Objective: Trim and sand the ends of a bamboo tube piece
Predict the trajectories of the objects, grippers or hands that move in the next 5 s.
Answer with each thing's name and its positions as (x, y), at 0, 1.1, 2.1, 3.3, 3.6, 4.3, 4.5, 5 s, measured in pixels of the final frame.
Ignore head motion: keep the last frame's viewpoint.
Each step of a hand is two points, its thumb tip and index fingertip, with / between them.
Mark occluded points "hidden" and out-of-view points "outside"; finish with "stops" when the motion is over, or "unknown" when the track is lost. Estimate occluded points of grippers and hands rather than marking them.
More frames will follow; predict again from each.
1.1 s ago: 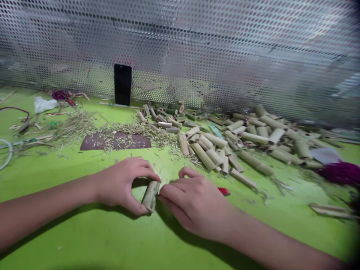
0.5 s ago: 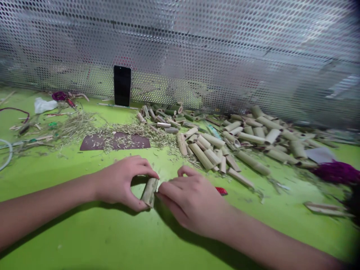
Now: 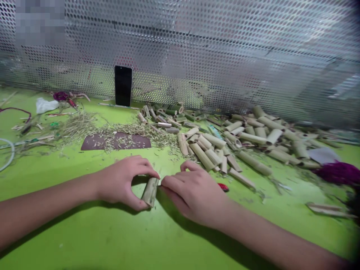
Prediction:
left hand: (144, 206)/(158, 180) (144, 205)/(159, 181) (144, 206)/(158, 181) (146, 204)/(148, 182) stops
right hand: (164, 184)/(169, 195) (164, 184)/(167, 195) (162, 190)/(166, 203) (167, 177)/(168, 186) (166, 177)/(168, 186) (168, 178)/(169, 189) (169, 178)/(170, 189) (167, 177)/(169, 186)

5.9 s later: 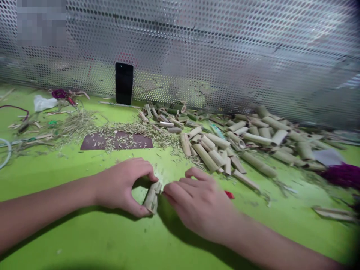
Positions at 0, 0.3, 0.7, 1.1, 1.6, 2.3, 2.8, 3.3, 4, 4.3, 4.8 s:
red utility knife: (229, 195) (229, 193) (229, 188) (231, 193) (238, 191) (239, 195) (233, 195) (235, 189) (234, 191) stops

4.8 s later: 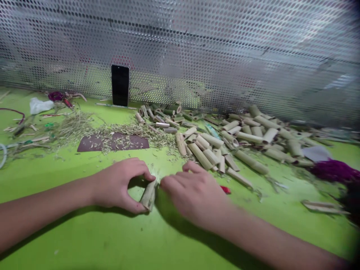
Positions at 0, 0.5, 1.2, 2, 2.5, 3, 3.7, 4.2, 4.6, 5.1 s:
red utility knife: (225, 190) (227, 190) (229, 190) (225, 191) (229, 183) (226, 177) (210, 179) (216, 187) (216, 185) (157, 187)
left hand: (143, 206)/(150, 186) (144, 206)/(150, 186) (145, 206)/(150, 185) (145, 207)/(151, 186) (141, 204)/(156, 183) (135, 189)/(153, 183) (146, 201)/(150, 189) stops
right hand: (169, 182)/(167, 192) (168, 178)/(168, 187) (168, 180)/(169, 191) (169, 180)/(169, 190) (175, 169)/(172, 176) (170, 168)/(173, 176) (164, 188)/(163, 194) (158, 186)/(160, 193) (158, 189)/(161, 196) (158, 188)/(167, 198)

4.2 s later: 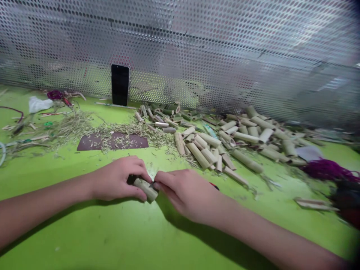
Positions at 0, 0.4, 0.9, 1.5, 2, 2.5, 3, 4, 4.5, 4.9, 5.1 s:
short bamboo tube: (146, 189) (146, 190) (146, 190) (147, 190) (147, 190) (146, 190) (148, 194) (143, 184) (141, 180) (141, 179) (143, 183)
red utility knife: (214, 186) (214, 184) (156, 186) (153, 185) (154, 186) (154, 186) (157, 190) (150, 184) (156, 200) (215, 180) (213, 176)
left hand: (146, 199)/(150, 187) (145, 201)/(150, 187) (145, 201)/(151, 188) (146, 201)/(151, 186) (146, 202)/(151, 187) (146, 201)/(151, 187) (148, 207)/(154, 193) (141, 192)/(148, 181) (139, 186)/(146, 177) (139, 188)/(145, 176) (141, 191)/(150, 174)
right hand: (157, 185)/(160, 192) (157, 187)/(161, 194) (157, 187)/(166, 197) (157, 183)/(161, 190) (157, 184)/(161, 192) (156, 185)/(160, 193) (157, 189)/(162, 197) (152, 182)/(154, 187) (158, 195)/(157, 202) (161, 180)/(165, 185) (163, 177)/(164, 182)

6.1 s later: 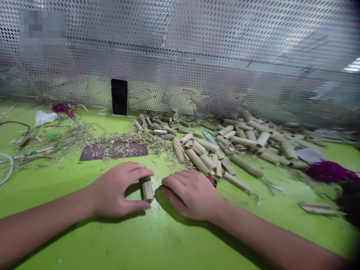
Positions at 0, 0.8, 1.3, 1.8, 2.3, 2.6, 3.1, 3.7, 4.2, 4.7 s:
short bamboo tube: (146, 188) (147, 190) (146, 189) (146, 189) (145, 183) (149, 175) (158, 187) (156, 195) (160, 190) (159, 192)
brown sandpaper sheet: (114, 151) (114, 151) (114, 151) (114, 151) (114, 151) (114, 151) (114, 151) (114, 151) (114, 151) (125, 150)
left hand: (150, 203)/(154, 177) (142, 181)/(146, 183) (137, 168)/(137, 174) (135, 166)/(138, 164) (145, 170)/(139, 177) (144, 182)/(145, 181) (142, 189)/(144, 190) (141, 200)/(141, 201) (130, 161)/(129, 156) (118, 155)/(118, 155)
right hand: (165, 187)/(165, 191) (163, 190)/(165, 193) (162, 189)/(164, 193) (161, 191)/(165, 194) (161, 188)/(166, 193) (167, 181)/(165, 180) (159, 191)/(156, 180) (159, 196)/(155, 185) stops

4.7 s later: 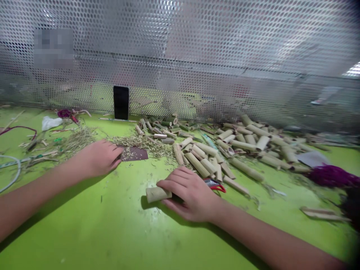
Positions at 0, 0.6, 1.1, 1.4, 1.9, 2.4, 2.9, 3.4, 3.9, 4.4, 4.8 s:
short bamboo tube: (159, 194) (158, 195) (158, 194) (158, 194) (168, 165) (172, 158) (173, 160) (158, 201) (152, 205) (147, 232) (155, 186)
brown sandpaper sheet: (127, 154) (124, 157) (128, 161) (126, 159) outside (124, 167) (153, 233) (139, 223) (138, 217) stops
left hand: (119, 158)/(119, 158) (115, 151)/(121, 154) (121, 156)/(119, 161) (120, 151)/(118, 157) (143, 230)/(120, 245) (127, 157)/(117, 160) (144, 235)/(152, 224) (136, 209)/(144, 193) (139, 224)/(146, 176) (135, 236)/(148, 178) (135, 234)/(146, 176)
right hand: (160, 198)/(156, 188) (160, 199)/(157, 189) (160, 200)/(156, 189) (160, 200)/(156, 189) (167, 169)/(166, 165) (172, 161)/(173, 163) (172, 164)/(170, 155) (159, 212)/(150, 199) (151, 226)/(143, 199) (145, 255)/(135, 222) (149, 207)/(145, 186)

